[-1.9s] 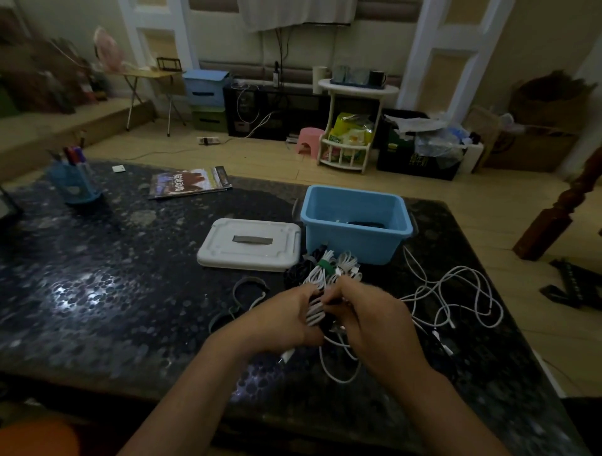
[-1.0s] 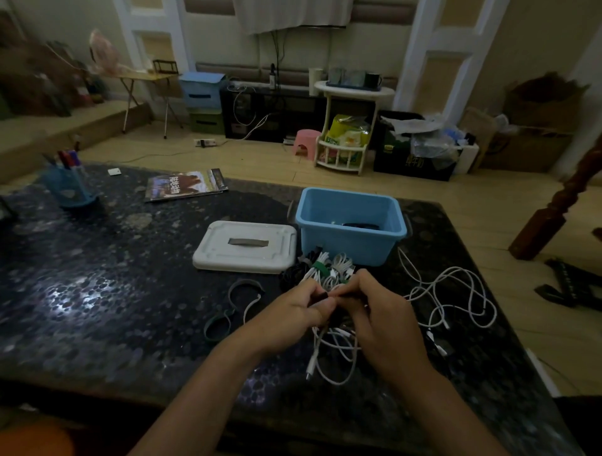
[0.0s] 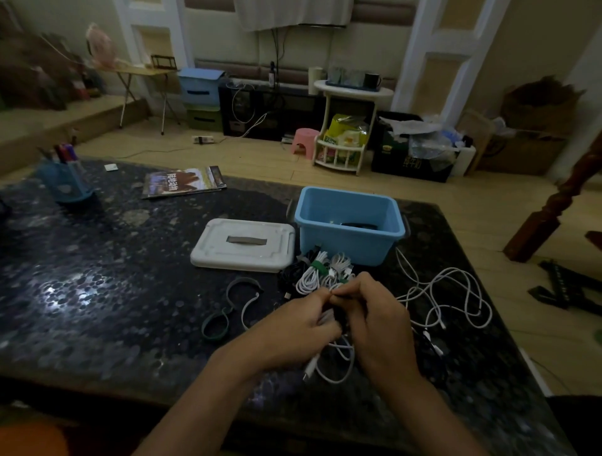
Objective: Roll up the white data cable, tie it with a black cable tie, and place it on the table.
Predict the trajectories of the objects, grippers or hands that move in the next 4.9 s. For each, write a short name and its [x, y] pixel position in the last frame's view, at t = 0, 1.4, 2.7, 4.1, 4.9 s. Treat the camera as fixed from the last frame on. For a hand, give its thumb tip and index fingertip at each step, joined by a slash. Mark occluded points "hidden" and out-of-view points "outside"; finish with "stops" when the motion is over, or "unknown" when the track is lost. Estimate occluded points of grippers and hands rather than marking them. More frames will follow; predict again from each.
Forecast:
white data cable: [327, 319] [324, 303] [335, 309] [328, 290] [330, 301]
black cable tie: hidden [350, 296] [352, 317] [345, 299] [348, 302]
left hand: [347, 322]/[349, 305] [340, 318]/[343, 289] [344, 319]/[345, 295] [337, 297]/[341, 285] [354, 315]/[345, 296]
right hand: [338, 296]/[339, 300] [341, 299]/[343, 297] [341, 305]/[329, 277] [347, 286]/[341, 284] [341, 295]/[340, 281]

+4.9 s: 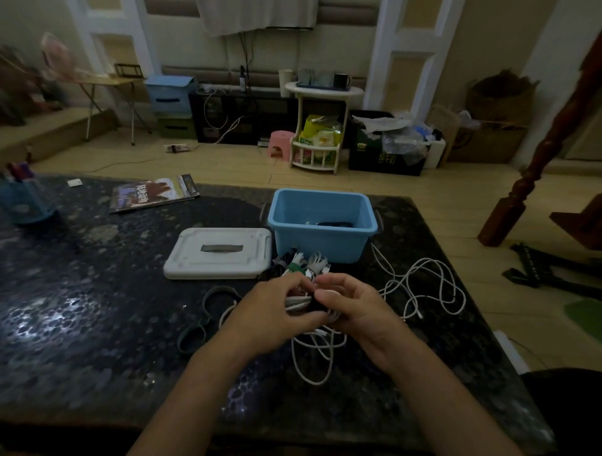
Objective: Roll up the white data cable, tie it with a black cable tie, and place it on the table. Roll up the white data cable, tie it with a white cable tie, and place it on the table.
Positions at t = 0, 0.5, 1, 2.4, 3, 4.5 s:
white data cable: [301, 303] [321, 280] [358, 256] [324, 271] stops
black cable tie: [318, 303] [313, 290] [353, 252] [330, 277] stops
long white data cable: [316, 346] [316, 346] [316, 346] [308, 315] [306, 294] [263, 325]
left hand: [327, 314]/[318, 296] [319, 281]/[308, 284] [357, 254]/[341, 261] [283, 316]/[291, 318] [278, 275]/[277, 291] [242, 242]/[275, 269]
right hand: [314, 295]/[313, 282] [355, 266]/[347, 262] [406, 266]/[397, 260] [320, 303]/[312, 305] [331, 280]/[325, 298] [338, 310]/[311, 274]

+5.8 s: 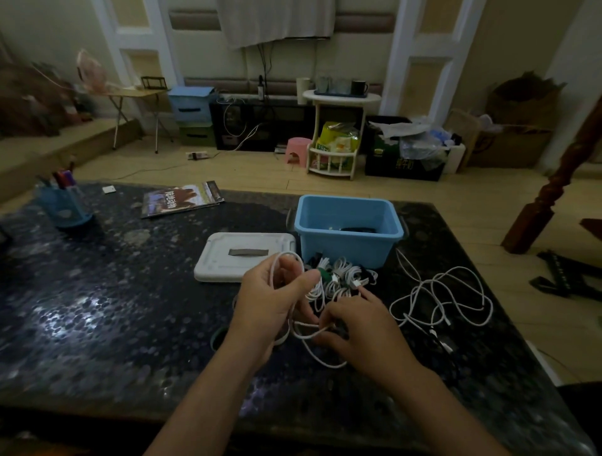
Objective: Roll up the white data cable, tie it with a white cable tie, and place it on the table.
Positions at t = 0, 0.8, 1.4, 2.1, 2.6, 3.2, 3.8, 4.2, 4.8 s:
long white data cable: [296, 318] [320, 317] [312, 287] [292, 302] [309, 307] [329, 309] [292, 292] [291, 288] [282, 286]
left hand: [317, 272]/[298, 279] [320, 281]/[332, 298] [307, 262]/[306, 287] [286, 253]/[302, 284] [328, 283]/[343, 319] [337, 305]/[329, 338] [303, 256]/[299, 292] [303, 277]/[300, 297] [290, 253]/[301, 292]
right hand: [312, 333]/[323, 326] [336, 304]/[337, 302] [336, 289]/[321, 300] [288, 355]/[285, 359] [318, 319]/[323, 321] [352, 282]/[359, 309] [302, 315]/[309, 321] [284, 343]/[275, 339] [276, 370]/[283, 368]

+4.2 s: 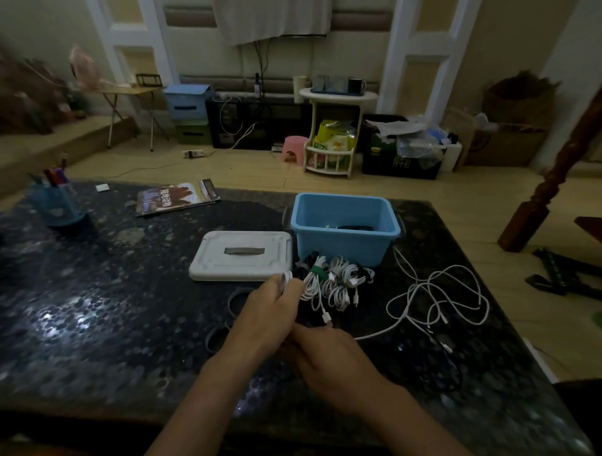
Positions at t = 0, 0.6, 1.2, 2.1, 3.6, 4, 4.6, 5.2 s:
long white data cable: [287, 287] [277, 284] [313, 306] [301, 283] [277, 274] [296, 280] [331, 322] [291, 279]
left hand: [299, 275]/[296, 296] [285, 251]/[296, 291] [322, 293]/[309, 330] [309, 271]/[305, 296] [286, 251]/[296, 280] [317, 261]/[336, 296] [346, 318]/[318, 345] [299, 270]/[291, 294]
right hand: [279, 342]/[270, 339] [272, 370]/[278, 367] [325, 290]/[343, 319] [328, 289]/[328, 307] [292, 353]/[303, 352] [315, 318]/[327, 330] [350, 278]/[357, 298] [341, 296]/[338, 306]

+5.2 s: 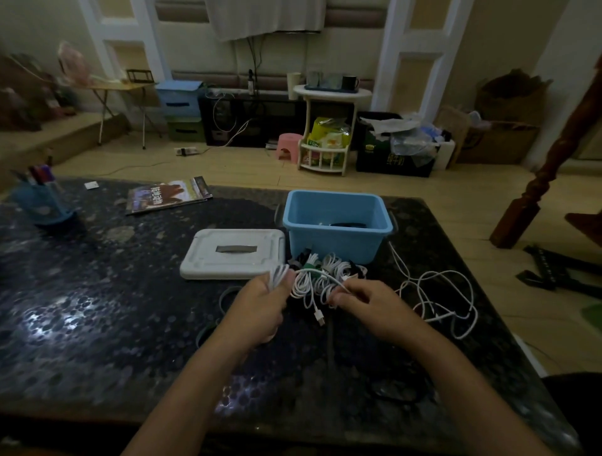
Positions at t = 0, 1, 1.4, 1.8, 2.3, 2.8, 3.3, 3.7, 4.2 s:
long white data cable: [281, 276] [260, 268] [270, 269] [299, 289] [289, 280] [301, 282] [285, 274] [273, 272] [255, 266]
left hand: [290, 268]/[281, 292] [273, 257]/[277, 277] [285, 253]/[303, 284] [308, 281]/[308, 306] [295, 268]/[295, 289] [304, 279]/[307, 304] [295, 262]/[296, 286] [293, 247]/[303, 271] [268, 253]/[270, 271]
right hand: [333, 294]/[329, 303] [286, 326]/[287, 340] [291, 324]/[298, 332] [327, 282]/[338, 305] [327, 312]/[328, 323] [352, 266]/[340, 283] [339, 261]/[327, 277] [303, 276]/[291, 296] [269, 333]/[271, 338]

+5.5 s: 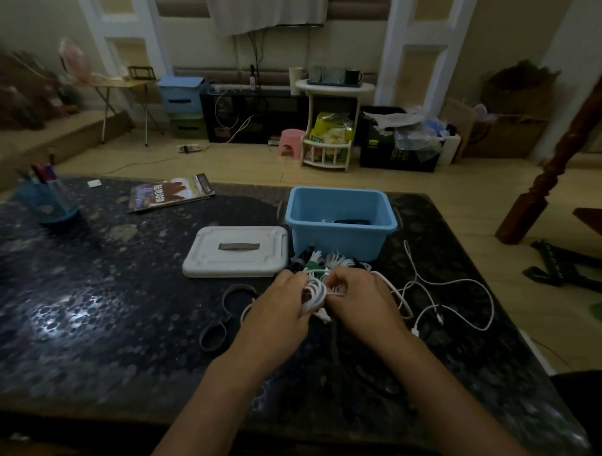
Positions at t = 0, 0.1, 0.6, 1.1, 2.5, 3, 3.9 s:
long white data cable: [314, 294] [304, 286] [298, 288] [284, 281] [269, 276] [265, 268] [295, 281]
left hand: [318, 299]/[314, 295] [301, 293]/[302, 292] [298, 293]/[292, 307] [290, 282]/[283, 292] [286, 249]/[284, 287] [273, 255]/[278, 276] [305, 280]/[312, 290]
right hand: [318, 287]/[327, 295] [322, 281]/[335, 292] [318, 279]/[319, 287] [331, 295]/[336, 306] [308, 284]/[297, 289] [286, 318]/[295, 336] [310, 287]/[325, 304]

